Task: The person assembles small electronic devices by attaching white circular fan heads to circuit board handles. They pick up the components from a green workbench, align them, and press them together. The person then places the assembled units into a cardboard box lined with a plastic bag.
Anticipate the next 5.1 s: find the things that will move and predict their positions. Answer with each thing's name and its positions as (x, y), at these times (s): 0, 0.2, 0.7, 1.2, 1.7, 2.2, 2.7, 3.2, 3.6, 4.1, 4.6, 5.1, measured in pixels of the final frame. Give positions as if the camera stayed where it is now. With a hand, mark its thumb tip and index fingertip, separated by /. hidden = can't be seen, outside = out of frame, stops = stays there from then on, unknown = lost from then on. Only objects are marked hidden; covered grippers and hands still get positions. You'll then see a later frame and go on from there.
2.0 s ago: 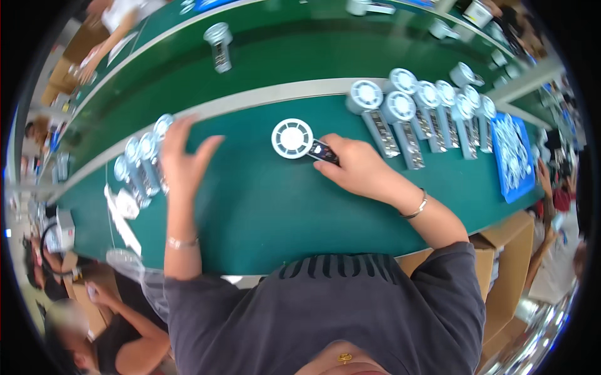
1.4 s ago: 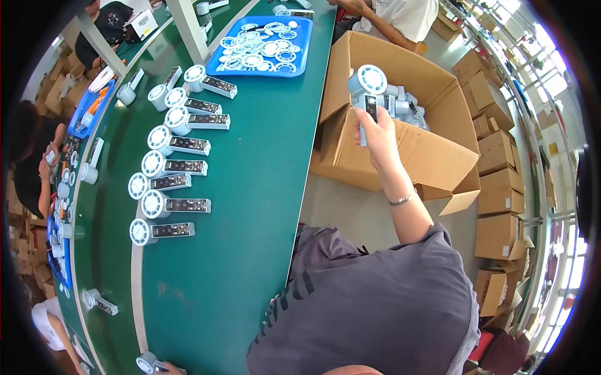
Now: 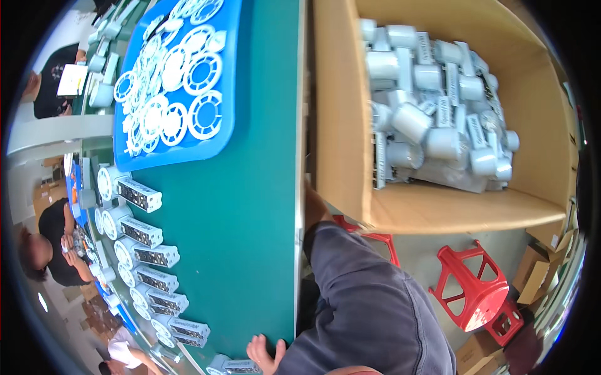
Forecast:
thin white plastic sheet: hidden hidden hidden (355, 327) (313, 295) (431, 7) (496, 100) (485, 41) (460, 41) (500, 13) (461, 87) (441, 98)
left hand: (271, 342)/(260, 338) (268, 348)/(261, 348) (277, 338)/(259, 331) (362, 362)/(330, 336) (202, 326)/(194, 310) (239, 28)/(236, 34) (417, 32)/(398, 34) unknown
right hand: (279, 143)/(281, 136) (282, 145)/(283, 138) (272, 210)/(269, 199) (376, 331)/(361, 327) (526, 187)/(515, 163) unknown

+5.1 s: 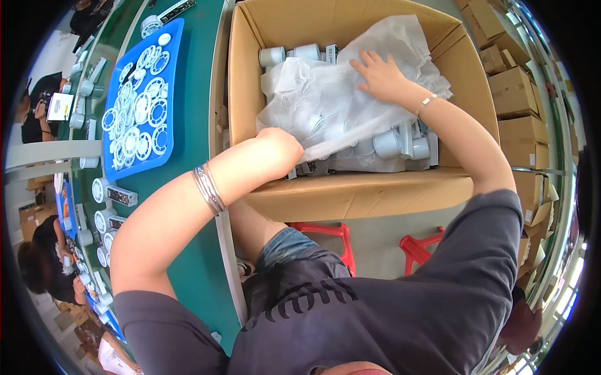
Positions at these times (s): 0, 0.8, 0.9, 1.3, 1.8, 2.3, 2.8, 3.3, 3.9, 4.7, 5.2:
thin white plastic sheet: (302, 177) (302, 177) (302, 177) hidden hidden hidden (315, 321) (354, 126) (327, 39) (372, 82) (361, 98)
left hand: (277, 165)/(277, 161) (284, 122)/(277, 113) (289, 129)/(281, 120) (276, 132)/(271, 126) (282, 136)/(270, 134) (275, 135)/(279, 122) (284, 301)/(309, 176) (292, 135)/(275, 99) (266, 10)/(272, 2) (301, 119)/(297, 112) (334, 60)/(316, 50)
right hand: (361, 84)/(355, 56) (314, 209)/(311, 201) (307, 195)/(307, 189) (303, 188)/(303, 183) (298, 178)/(298, 174) (292, 204)/(290, 200) (377, 256)/(371, 257) outside/(413, 0) (410, 7)/outside (451, 110)/(442, 103) (386, 133)/(394, 137)

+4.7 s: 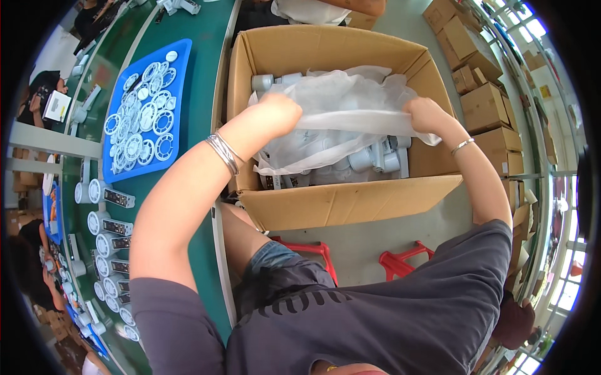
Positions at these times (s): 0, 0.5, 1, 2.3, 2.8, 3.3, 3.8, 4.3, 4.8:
thin white plastic sheet: (347, 105) (338, 119) (323, 108) (341, 123) (331, 124) (333, 130) (318, 115) (295, 123) (295, 123)
left hand: (286, 137)/(282, 131) (315, 87)/(300, 78) (277, 64)/(279, 63) (339, 78)/(323, 75) (328, 99)/(311, 74) (300, 93)/(283, 72) (334, 94)/(327, 83) (160, 348)/(137, 349) (128, 352)/(124, 361)
right hand: (417, 126)/(410, 121) (359, 147)/(366, 151) (368, 126)/(361, 111) (393, 72)/(392, 72) (387, 97)/(390, 89) (359, 110)/(365, 90) (362, 176)/(339, 166) (312, 134)/(297, 107) (82, 266)/(75, 269)

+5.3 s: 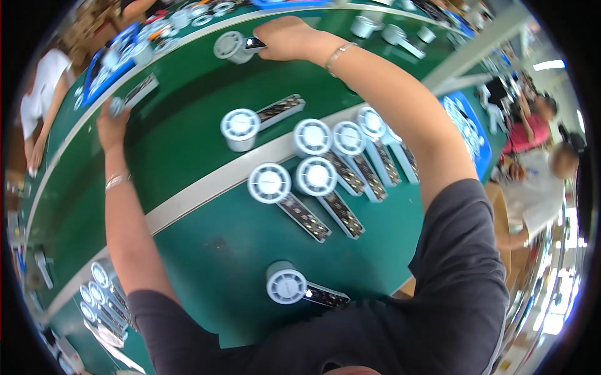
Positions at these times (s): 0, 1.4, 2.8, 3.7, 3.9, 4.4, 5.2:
light blue handheld fan: (300, 289) (302, 274) (277, 239) stops
light blue handheld fan: (128, 100) (398, 252) stops
light blue handheld fan: (244, 46) (443, 194) stops
light blue handheld fan: (106, 283) (106, 283) (106, 283) (109, 288) (112, 279) (234, 369) hidden
light blue handheld fan: (101, 301) (101, 301) (101, 301) (110, 296) (106, 299) (137, 361) hidden
left hand: (130, 104)/(115, 94) (128, 308)/(122, 308) (128, 314)/(113, 306) (124, 282)/(128, 287) (116, 287)/(121, 289) (165, 360)/(138, 341) outside
right hand: (271, 53)/(273, 45) (318, 281)/(320, 260) (361, 302)/(365, 299) (136, 295)/(144, 277) (135, 286)/(135, 268) (272, 344)/(249, 312) outside

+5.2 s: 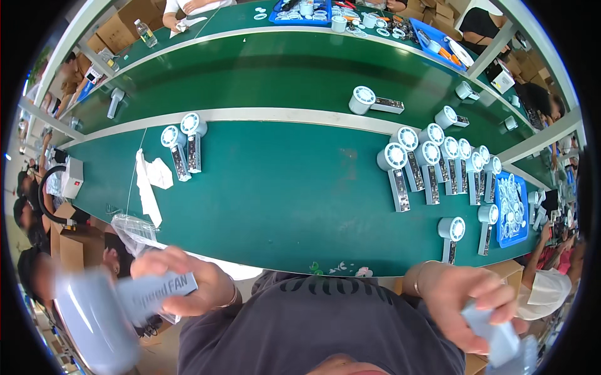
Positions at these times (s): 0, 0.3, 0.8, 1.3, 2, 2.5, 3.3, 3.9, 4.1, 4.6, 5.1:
light blue handheld fan: (507, 349) (347, 219) (499, 178) (533, 277) (367, 199) (540, 261) (369, 41) (368, 56) (356, 56) stops
light blue handheld fan: (117, 309) (263, 220) (193, 173) (152, 273) (282, 188) (188, 244) (291, 49) (298, 47) (281, 52) stops
light blue handheld fan: (372, 101) (372, 101) (372, 101) (372, 101) (372, 101) (372, 101) (372, 101) (372, 101) (333, 99) (351, 129) (359, 140)
left hand: (173, 268)/(146, 247) (256, 241)/(252, 215) (219, 238)/(199, 205) (207, 272)/(179, 243) (271, 210)/(264, 186) (240, 188)/(229, 172) (287, 69)/(286, 64) (302, 60)/(292, 65) (291, 61)/(277, 56) (179, 153)/(167, 158) (178, 153)/(176, 160)
right hand: (495, 300)/(482, 268) (359, 241)/(363, 219) (484, 312)/(512, 284) (480, 259)/(492, 212) (362, 224)/(368, 205) (486, 223)/(498, 168) (377, 58)/(372, 65) (368, 65)/(377, 62) (356, 97)/(354, 91) (365, 143)/(375, 137) (187, 157)/(201, 150)

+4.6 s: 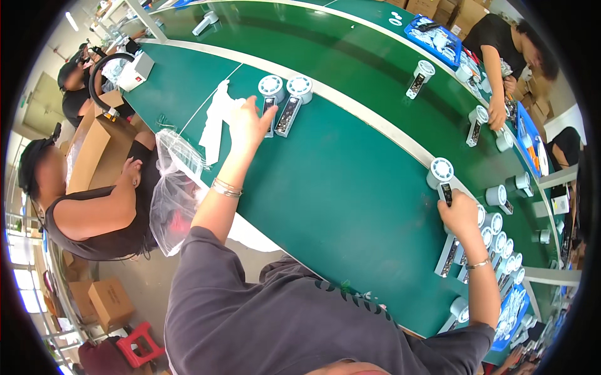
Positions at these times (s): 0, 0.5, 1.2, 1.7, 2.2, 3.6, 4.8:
light blue handheld fan: (442, 182) (443, 194) stops
light blue handheld fan: (295, 99) (294, 96) (407, 233) (401, 276) (426, 285) (504, 252) (481, 121)
light blue handheld fan: (270, 98) (265, 96) (284, 157) (308, 209) (313, 208) (408, 166) (404, 76)
left hand: (274, 106)/(258, 104) (269, 104)/(261, 110) (263, 177)/(269, 149) (279, 221)/(290, 197) (279, 222)/(288, 193) (370, 188)/(373, 146) (401, 88)/(396, 91)
right hand: (444, 200)/(454, 198) (279, 114)/(295, 115) (392, 256)/(404, 227) (389, 292)/(400, 275) (395, 310)/(407, 294) (481, 266)/(479, 241) (473, 123)/(470, 134)

